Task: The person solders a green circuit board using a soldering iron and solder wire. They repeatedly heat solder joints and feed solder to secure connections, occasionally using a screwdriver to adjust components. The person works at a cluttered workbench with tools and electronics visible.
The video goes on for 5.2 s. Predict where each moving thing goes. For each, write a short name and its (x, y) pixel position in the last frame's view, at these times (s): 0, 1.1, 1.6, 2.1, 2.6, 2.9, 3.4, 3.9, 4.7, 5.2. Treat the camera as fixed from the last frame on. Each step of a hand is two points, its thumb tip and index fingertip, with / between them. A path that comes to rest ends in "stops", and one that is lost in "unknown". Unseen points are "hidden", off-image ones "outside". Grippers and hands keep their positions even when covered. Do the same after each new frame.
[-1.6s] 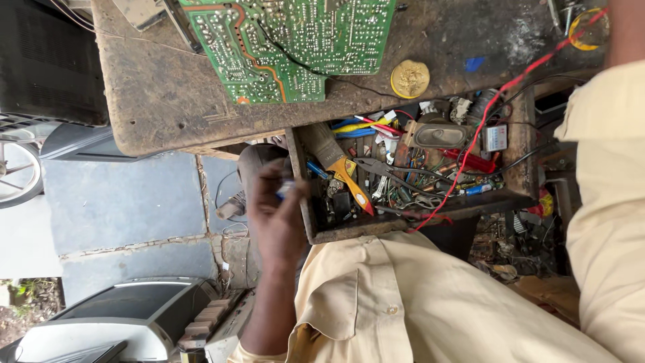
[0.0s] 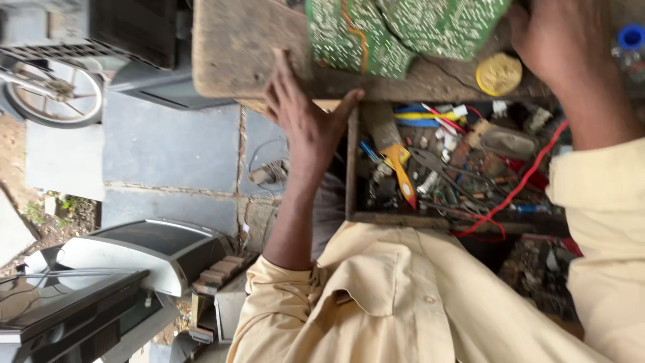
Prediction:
round yellow flux tin: (499, 74) (499, 74) (499, 74) (499, 74) (499, 74) (499, 74) (494, 91) (478, 101) (596, 38) (596, 38)
small electronic component: hidden hidden (556, 5) (471, 111) (436, 110) (446, 111) (464, 104) hidden hidden hidden
left hand: (358, 94)/(279, 51) (372, 62)/(329, 26) (385, 80)/(357, 49) (467, 130)/(472, 107) (435, 119)/(440, 96) (442, 115)/(444, 98) (455, 114)/(455, 99) (458, 116)/(466, 97) (394, 20)/outside outside

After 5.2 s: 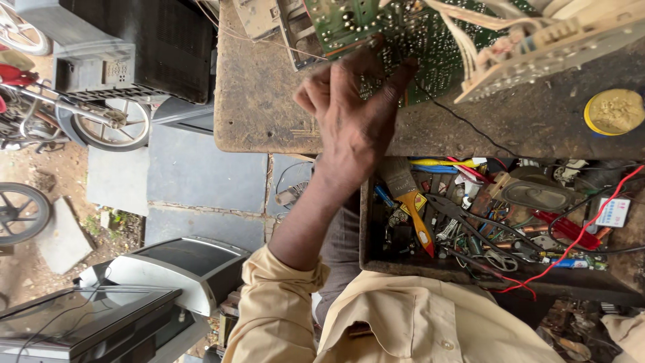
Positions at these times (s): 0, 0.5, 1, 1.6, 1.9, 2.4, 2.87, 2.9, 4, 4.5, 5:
soldering iron with black handle: hidden hidden hidden (550, 153) (546, 149) (584, 163) (588, 168) (588, 168) (593, 165) hidden hidden
thin black wire: (459, 117) (459, 117) (459, 117) (459, 117) (459, 117) (459, 117) (485, 125) (485, 125) (457, 125) (462, 136) (462, 136)
left hand: (393, 77)/(418, 60) (382, 79)/(411, 58) (375, 91)/(398, 68) (390, 90)/(409, 64) (381, 89)/(400, 67) (403, 134)/(403, 123) (414, 129)/(423, 101) (414, 130)/(423, 102) (381, 125)/(381, 109) (368, 156)/(367, 146) (359, 178)/(361, 168)
right hand: (596, 215)/(637, 194) (590, 217)/(616, 198) (594, 213)/(611, 196) (576, 180)/(586, 166) (560, 172)/(577, 159) (614, 206)/(592, 202) (614, 213)/(594, 216) (614, 214)/(593, 216) (634, 252)/(600, 225) outside outside

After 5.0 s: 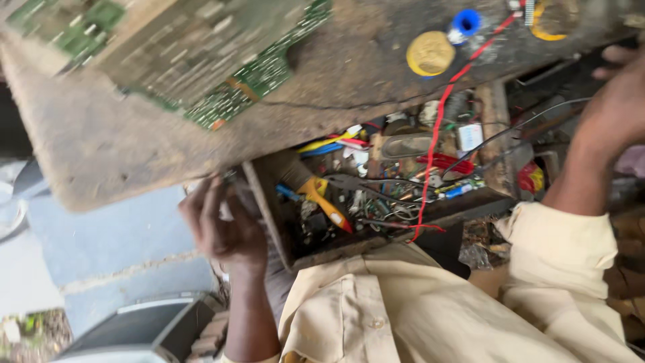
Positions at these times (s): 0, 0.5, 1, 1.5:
green circuit board: (237, 76) (237, 76) (237, 76) (196, 28)
left hand: (227, 188)/(219, 179) (334, 189)/(331, 178) (259, 161)/(244, 149) (125, 133)/(114, 125)
right hand: (623, 43)/(616, 42) (436, 135)/(452, 106) (366, 61)/(360, 55) outside

